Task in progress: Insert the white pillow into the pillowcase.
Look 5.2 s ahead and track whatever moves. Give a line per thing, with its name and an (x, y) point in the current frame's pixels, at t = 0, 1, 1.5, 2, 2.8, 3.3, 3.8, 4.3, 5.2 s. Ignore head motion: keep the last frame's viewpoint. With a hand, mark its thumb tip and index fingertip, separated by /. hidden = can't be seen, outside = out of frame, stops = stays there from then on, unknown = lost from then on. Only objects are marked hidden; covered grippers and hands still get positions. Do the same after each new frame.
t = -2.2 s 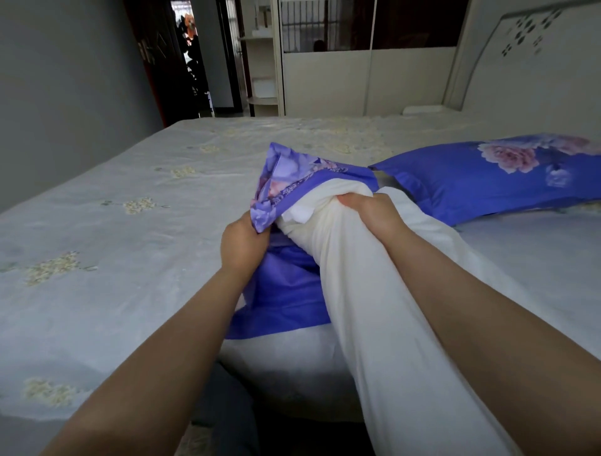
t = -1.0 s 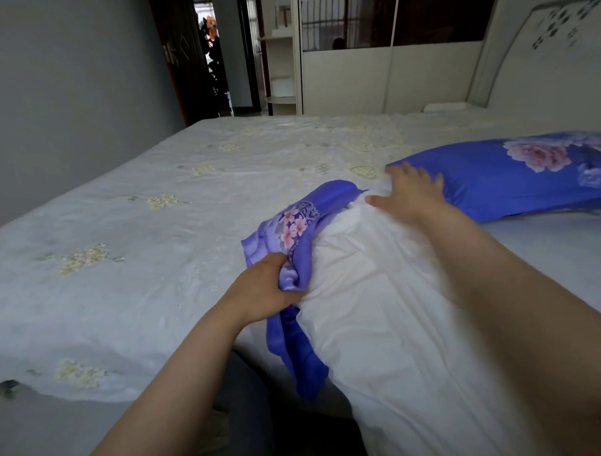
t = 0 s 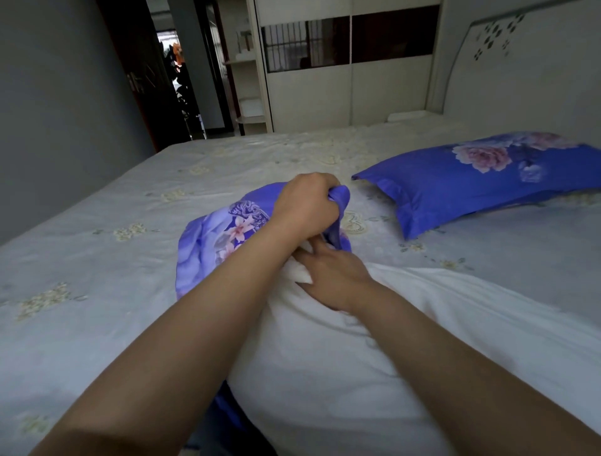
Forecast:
white pillow: (362, 353) (358, 350) (352, 346) (348, 337) (328, 340) (316, 343) (315, 342) (323, 333) (327, 329)
purple floral pillowcase: (244, 230) (255, 251) (243, 288) (241, 273) (228, 272) (224, 271) (230, 247) (222, 270) (209, 267)
left hand: (324, 194)/(335, 192) (327, 281)/(297, 295) (241, 205)/(233, 214) (196, 186)/(203, 206) (181, 264)/(190, 286) (163, 326)/(173, 336) (224, 286)/(217, 269) (233, 296)/(223, 287) (241, 272)/(231, 282)
right hand: (292, 272)/(284, 239) (307, 177)/(324, 179) (277, 241)/(272, 225) (304, 227)/(317, 243) (227, 292)/(222, 250) (229, 283)/(222, 261) (212, 266)/(221, 263) (256, 243)/(257, 243) (268, 248)/(244, 245)

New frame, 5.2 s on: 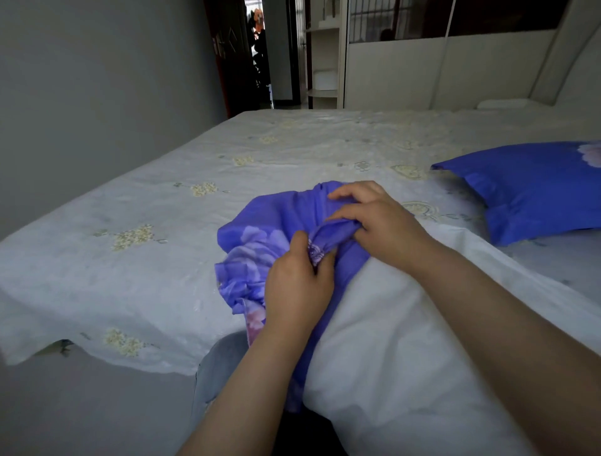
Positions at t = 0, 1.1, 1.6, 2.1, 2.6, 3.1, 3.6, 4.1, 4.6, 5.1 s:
white pillow: (408, 324) (404, 317) (405, 316) (434, 306) (408, 335) (396, 345) (398, 334) (408, 331) (415, 324) (425, 329)
purple floral pillowcase: (291, 235) (289, 234) (276, 243) (305, 252) (304, 252) (307, 252) (296, 215) (289, 221) (303, 250) (327, 254)
left hand: (325, 246)/(313, 254) (333, 244)/(320, 229) (334, 213)/(334, 189) (343, 183)/(348, 182) (353, 183)/(361, 189) (351, 197)/(363, 198) (361, 213)/(370, 210) (325, 223)/(335, 218) (322, 207)/(328, 197) (349, 194)/(351, 198)
right hand: (353, 226)/(327, 219) (362, 200)/(351, 174) (359, 206)/(379, 201) (341, 257)/(351, 222) (316, 261)/(334, 200) (313, 261)/(321, 227) (340, 226)/(341, 211) (364, 234)/(361, 217) (362, 226)/(367, 218) (399, 222)/(384, 209)

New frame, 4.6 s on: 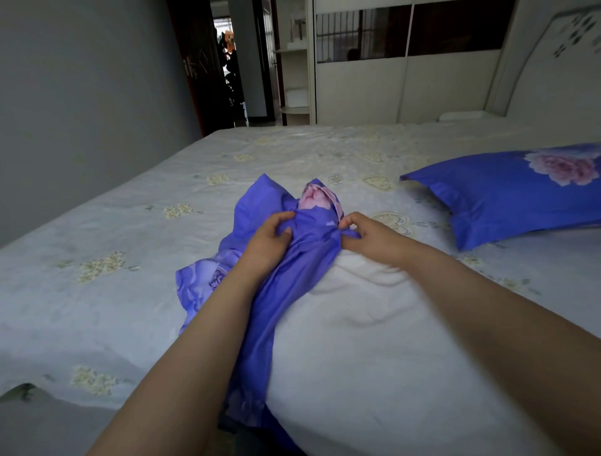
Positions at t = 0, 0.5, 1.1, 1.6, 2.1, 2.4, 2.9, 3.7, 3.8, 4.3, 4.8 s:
white pillow: (390, 334) (399, 338) (403, 344) (416, 344) (421, 352) (424, 364) (402, 352) (401, 350) (401, 350) (402, 353) (406, 338)
purple floral pillowcase: (277, 268) (301, 271) (290, 269) (288, 240) (305, 254) (312, 272) (275, 267) (313, 270) (314, 279) (279, 262) (281, 260)
left hand: (293, 224)/(299, 214) (319, 211)/(320, 214) (316, 205)/(305, 219) (225, 171)/(231, 186) (326, 183)/(308, 170) (319, 184)/(311, 185) (333, 221)/(336, 222) (304, 210)/(303, 214) (323, 200)/(324, 207) (341, 216)/(335, 221) (344, 228)/(343, 232)
right hand: (334, 240)/(339, 233) (368, 235)/(352, 224) (359, 241)/(351, 232) (429, 222)/(422, 215) (426, 235)/(403, 225) (381, 297)/(378, 298) (309, 180)/(316, 196) (338, 235)/(334, 210) (336, 236)/(331, 211) (360, 216)/(356, 214) (363, 242)/(361, 231)

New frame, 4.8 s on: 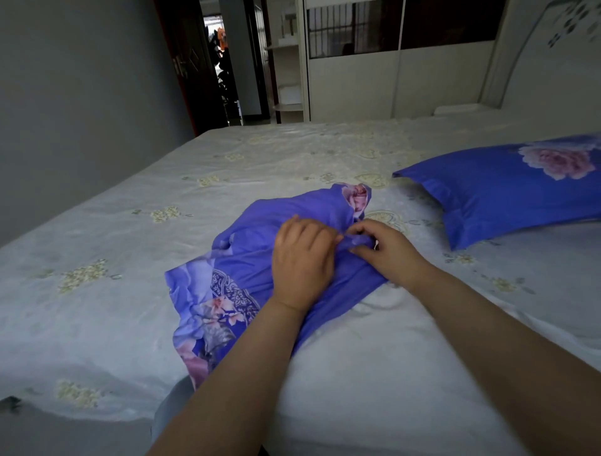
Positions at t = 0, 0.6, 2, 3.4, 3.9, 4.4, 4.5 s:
white pillow: (394, 348) (398, 349) (390, 355) (381, 353) (388, 351) (380, 369) (383, 366)
purple floral pillowcase: (263, 268) (262, 265) (250, 272) (277, 277) (278, 257) (251, 253) (253, 255)
left hand: (328, 234)/(327, 237) (329, 243)/(316, 229) (286, 256)/(294, 228) (307, 220)/(298, 207) (261, 185)/(259, 197) (208, 173)/(207, 185) (211, 177)/(211, 189)
right hand: (350, 246)/(347, 235) (337, 263)/(351, 260) (339, 263)/(317, 253) (329, 266)/(324, 260) (376, 250)/(368, 251) (318, 289)/(369, 277) (350, 301)/(383, 278)

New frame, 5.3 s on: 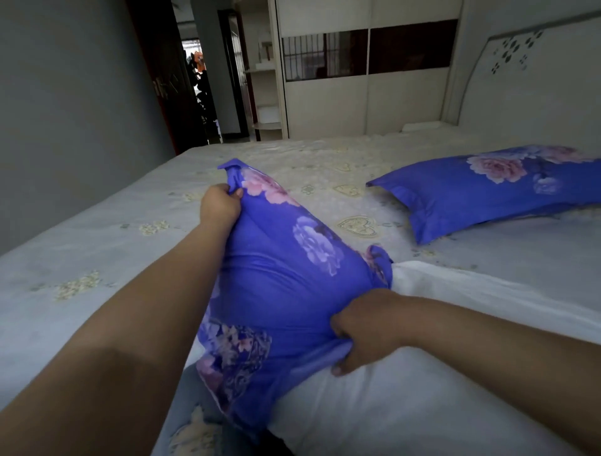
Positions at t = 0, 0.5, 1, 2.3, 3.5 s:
white pillow: (404, 367) (406, 350) (408, 214) (380, 238) (379, 241)
purple floral pillowcase: (282, 282) (284, 281) (277, 257) (267, 266) (269, 267)
left hand: (240, 191)/(237, 202) (280, 253)/(266, 221) (243, 245)/(221, 240) (223, 317)/(224, 317) (259, 312)/(271, 302)
right hand: (333, 359)/(341, 332) (353, 297)/(354, 259) (303, 214)/(314, 201) (276, 324)/(267, 302) (258, 286)/(286, 271)

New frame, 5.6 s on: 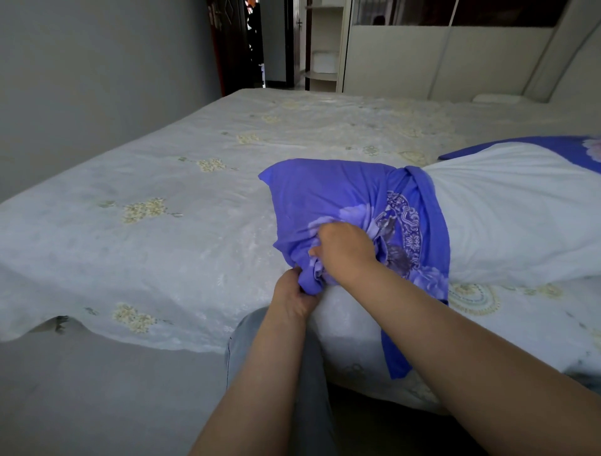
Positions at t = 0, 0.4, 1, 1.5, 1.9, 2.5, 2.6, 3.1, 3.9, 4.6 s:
white pillow: (488, 216) (482, 218) (526, 213) (494, 217) (514, 216) (529, 214) (527, 215) (564, 205) (589, 223) (570, 238)
purple floral pillowcase: (357, 216) (355, 212) (372, 189) (360, 217) (367, 223) (369, 210) (365, 211) (393, 227) (391, 232) (395, 238)
right hand: (317, 243)/(313, 234) (319, 244)/(325, 233) (362, 202)/(375, 207) (315, 235)/(329, 239) (359, 239)/(355, 234) (445, 244)/(426, 257) (442, 225)/(427, 240) (522, 232)/(532, 231) (512, 208)/(526, 218) (364, 263)/(360, 247)

